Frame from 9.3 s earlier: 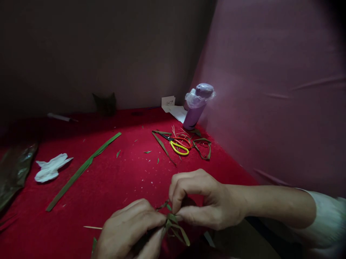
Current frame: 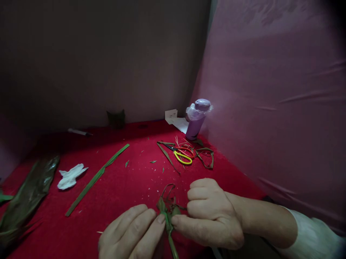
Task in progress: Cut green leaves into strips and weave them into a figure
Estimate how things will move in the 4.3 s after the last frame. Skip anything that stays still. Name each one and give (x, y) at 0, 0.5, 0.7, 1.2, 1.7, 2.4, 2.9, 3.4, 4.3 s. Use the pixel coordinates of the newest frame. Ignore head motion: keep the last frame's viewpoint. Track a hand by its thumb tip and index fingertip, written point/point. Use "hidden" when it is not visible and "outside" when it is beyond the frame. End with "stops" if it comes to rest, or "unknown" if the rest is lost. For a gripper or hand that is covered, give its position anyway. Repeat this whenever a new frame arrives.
partly woven green leaf figure: (168, 220) (165, 233) (164, 237) (166, 233) (167, 226) (158, 212) (160, 212) (162, 212) (163, 210)
left hand: (156, 237)/(162, 224) (147, 250)/(158, 234) unknown
right hand: (183, 223)/(177, 222) (177, 243)/(176, 233) (180, 242)/(177, 236) (180, 233)/(177, 229) (183, 231)/(174, 229) (176, 198)/(169, 193) (165, 204)/(166, 204) (165, 200)/(172, 202) (162, 197)/(174, 197)

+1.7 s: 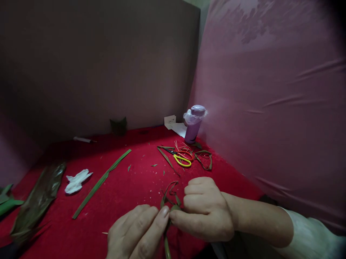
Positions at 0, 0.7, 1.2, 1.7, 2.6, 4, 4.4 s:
partly woven green leaf figure: (168, 216) (160, 206) (161, 206) (163, 206) (164, 205) (162, 207) (158, 205)
right hand: (181, 219)/(174, 218) (175, 192)/(168, 188) (166, 199)/(167, 199) (166, 196)/(172, 198) (163, 193)/(173, 193) (162, 197)/(170, 197) (169, 189)/(172, 202)

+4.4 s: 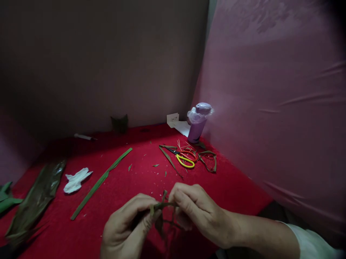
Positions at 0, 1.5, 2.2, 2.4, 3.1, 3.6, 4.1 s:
partly woven green leaf figure: (159, 214) (161, 222) (155, 200) (155, 198) (158, 203) (158, 199) (157, 204)
left hand: (158, 211)/(161, 209) (164, 215)/(163, 211) (153, 192)/(152, 192) (153, 190)/(153, 193) (158, 194)/(154, 198) (159, 192)/(154, 196) (159, 192)/(155, 195)
right hand: (172, 196)/(175, 210) (180, 216)/(172, 218) (154, 191)/(156, 190) (154, 188)/(159, 189) (157, 190)/(162, 191) (160, 188)/(163, 190) (162, 193)/(164, 193)

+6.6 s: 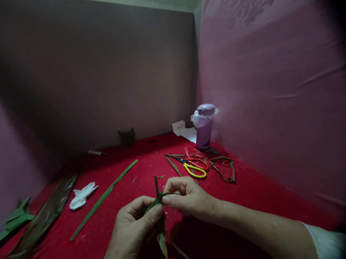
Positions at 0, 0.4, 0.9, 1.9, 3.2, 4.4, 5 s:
partly woven green leaf figure: (161, 209) (157, 216) (158, 214) (158, 213) (161, 211) (159, 213) (157, 210)
left hand: (167, 205)/(162, 208) (161, 200)/(158, 211) (161, 200)/(158, 211) (160, 196)/(160, 209) (162, 204)/(160, 214) (160, 199)/(157, 211) (159, 199)/(154, 208)
right hand: (161, 200)/(169, 200) (159, 210)/(168, 209) (163, 205)/(168, 207) (158, 207)/(169, 206) (162, 205)/(170, 203) (160, 206)/(168, 206) (172, 180)/(165, 189)

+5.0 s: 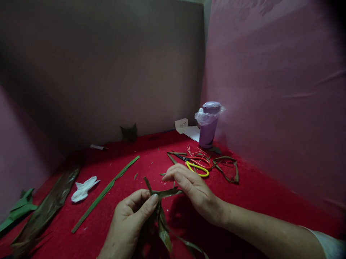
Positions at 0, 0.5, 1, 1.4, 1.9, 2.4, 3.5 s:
partly woven green leaf figure: (159, 207) (153, 202) (161, 208) stops
left hand: (161, 196)/(156, 205) (156, 194)/(150, 199) (164, 199)/(161, 206) (166, 199)/(162, 209) (164, 198)/(161, 209) (164, 202)/(161, 208) (161, 196)/(162, 211)
right hand: (175, 177)/(168, 186) (172, 177)/(177, 193) (163, 199)/(166, 204) (167, 198)/(173, 207) (170, 182)/(174, 197) (169, 197)/(163, 200) (164, 198)/(171, 199)

